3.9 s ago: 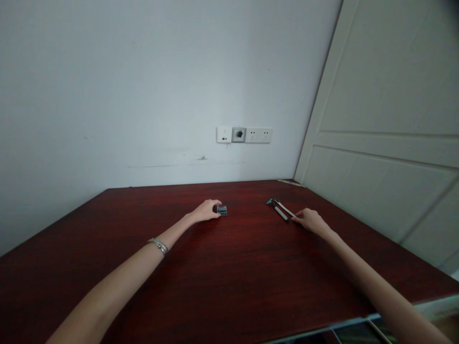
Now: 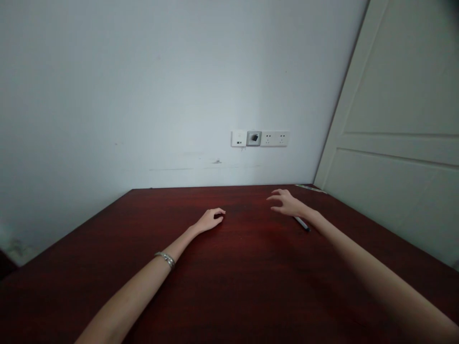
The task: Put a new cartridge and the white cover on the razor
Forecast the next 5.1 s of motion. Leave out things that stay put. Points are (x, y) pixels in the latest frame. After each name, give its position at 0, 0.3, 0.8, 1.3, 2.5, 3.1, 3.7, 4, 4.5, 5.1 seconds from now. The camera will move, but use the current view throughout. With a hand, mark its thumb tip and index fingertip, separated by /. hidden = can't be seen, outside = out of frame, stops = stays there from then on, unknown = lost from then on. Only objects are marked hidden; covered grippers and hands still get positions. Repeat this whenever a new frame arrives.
grey and black razor handle: (300, 221) (300, 221) (300, 221) (300, 221) (296, 215) (282, 206) (245, 208) (239, 205) (212, 211) (209, 220)
green and black razor cartridge: (287, 208) (287, 208) (287, 208) (287, 208) (287, 208) (273, 191) (236, 195) (232, 193) (216, 192) (211, 206)
left hand: (222, 218)/(226, 214) (219, 218)/(224, 214) (218, 217)/(224, 215) (219, 217)/(224, 215) (218, 217)/(224, 214) (223, 215)/(226, 214) (245, 207)/(245, 205) (241, 203)/(241, 204) (216, 203)/(216, 208) (212, 215)/(207, 218)
right hand: (272, 209)/(267, 201) (241, 222)/(240, 212) (235, 222)/(236, 215) (236, 222)/(236, 216) (296, 218)/(299, 220) (281, 206)/(281, 205) (246, 211)/(245, 209) (241, 209)/(240, 207) (286, 206)/(285, 206) (307, 222)/(313, 225)

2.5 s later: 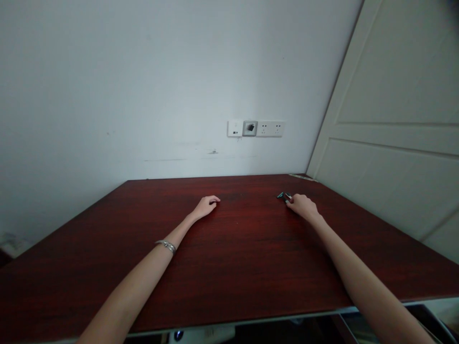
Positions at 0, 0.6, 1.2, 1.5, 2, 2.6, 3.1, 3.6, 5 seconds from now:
grey and black razor handle: (288, 200) (275, 192) (241, 193) (235, 190) (209, 197) (206, 206) stops
white toothbrush: (304, 209) (304, 209) (304, 209) (304, 209) (303, 208) (301, 207) (301, 207) (293, 207) (222, 210)
green and black razor cartridge: (280, 195) (268, 179) (233, 182) (228, 180) (213, 180) (208, 194) stops
left hand: (215, 204)/(221, 202) (220, 202)/(222, 201) (241, 192)/(241, 191) (237, 188)/(238, 190) (213, 190)/(213, 195) (209, 202)/(204, 206) (211, 205)/(206, 205) (212, 205)/(207, 207) (210, 204)/(206, 210)
right hand: (288, 204)/(291, 205) (275, 192)/(275, 192) (242, 196)/(241, 195) (237, 195)/(236, 193) (279, 192)/(279, 192) (298, 207)/(304, 209) (299, 208)/(302, 211) (290, 206)/(292, 211) (220, 212)/(222, 212)

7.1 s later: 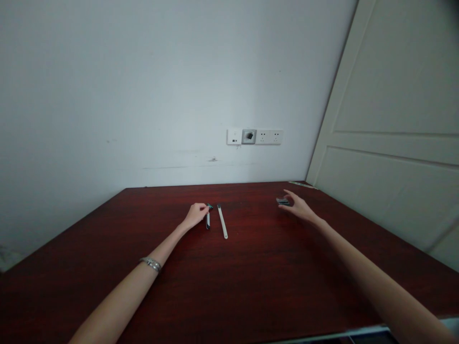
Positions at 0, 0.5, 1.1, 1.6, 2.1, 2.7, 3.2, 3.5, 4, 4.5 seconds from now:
grey and black razor handle: (208, 219) (208, 219) (208, 219) (208, 219) (208, 219) (208, 219) (208, 218) (208, 218) (215, 205) (226, 208)
clear pack of razor cartridges: (283, 202) (237, 207) (231, 210) stops
green and black razor cartridge: (210, 206) (210, 206) (210, 206) (210, 206) (210, 206) (210, 206) (209, 207) (209, 206) (218, 191) (229, 192)
left hand: (209, 207)/(208, 215) (209, 207)/(209, 214) (210, 208)/(210, 215) (206, 203)/(207, 210) (202, 205)/(200, 210) (207, 212)/(203, 218) (212, 218)/(205, 219) (209, 219)/(205, 218) (217, 206)/(214, 211) (227, 207)/(225, 216)
right hand: (281, 205)/(284, 190) (234, 215)/(235, 198) (227, 218)/(229, 203) (228, 219)/(230, 204) (232, 216)/(233, 202) (232, 218)/(231, 203) (234, 214)/(233, 201) (235, 213)/(234, 202) (236, 203)/(233, 203) (229, 203)/(225, 202)

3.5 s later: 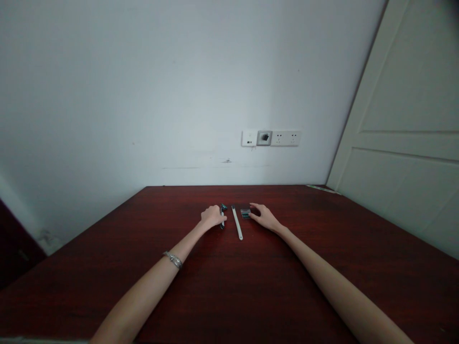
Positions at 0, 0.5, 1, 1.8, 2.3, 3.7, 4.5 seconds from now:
grey and black razor handle: (222, 218) (230, 205) (242, 209) (247, 212) (243, 220) (248, 215) (248, 215)
green and black razor cartridge: (224, 206) (233, 192) (244, 193) (243, 195) (235, 202) hidden (211, 213)
left hand: (224, 219)/(220, 218) (233, 207)/(229, 211) (243, 208)/(240, 217) (225, 187)/(234, 193) (228, 191)/(242, 193) (211, 195)/(219, 200) (213, 193)/(217, 201)
right hand: (250, 214)/(249, 203) (252, 204)/(248, 204) (246, 204)/(241, 203) (244, 199)/(243, 206) (238, 202)/(239, 214) (246, 199)/(245, 211) (246, 200)/(242, 209)

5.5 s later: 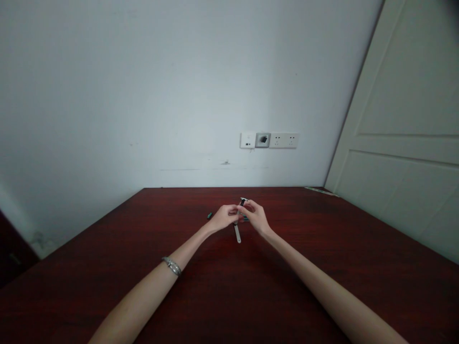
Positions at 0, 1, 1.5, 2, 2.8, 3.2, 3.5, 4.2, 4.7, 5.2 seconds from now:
grey and black razor handle: (241, 209) (229, 202) (226, 203) (227, 204) (230, 206) (230, 206) (229, 205) (228, 207) (228, 208) (229, 211)
white toothbrush: (237, 229) (236, 224) (250, 199) (246, 192) (249, 194) (246, 196) (252, 194) (263, 196) (256, 195) (246, 197)
left hand: (244, 217)/(244, 214) (234, 205)/(232, 205) (231, 207)/(230, 202) (229, 208)/(231, 205) (230, 211)/(233, 207) (230, 211)/(232, 207) (230, 210)/(232, 207) (234, 208)/(231, 204) (234, 210)/(231, 206) (236, 214)/(233, 209)
right hand: (239, 206)/(242, 205) (238, 230)/(236, 218) (252, 205)/(248, 199) (264, 201)/(249, 190) (266, 201)/(252, 193) (264, 203)/(250, 194) (266, 202)/(253, 192) (263, 197)/(262, 191) (253, 199)/(254, 198) (253, 208)/(246, 195)

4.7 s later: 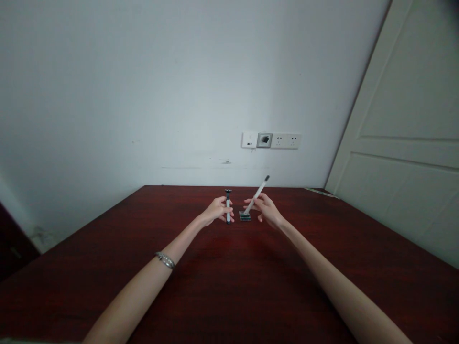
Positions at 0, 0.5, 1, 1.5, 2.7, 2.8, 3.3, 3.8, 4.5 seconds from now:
white toothbrush: (257, 195) (246, 196) (245, 199) (244, 198) (249, 195) (249, 197) (253, 197) stops
right hand: (253, 199)/(254, 198) (254, 208)/(246, 195) (259, 206)/(247, 197) (258, 204)/(246, 196) stops

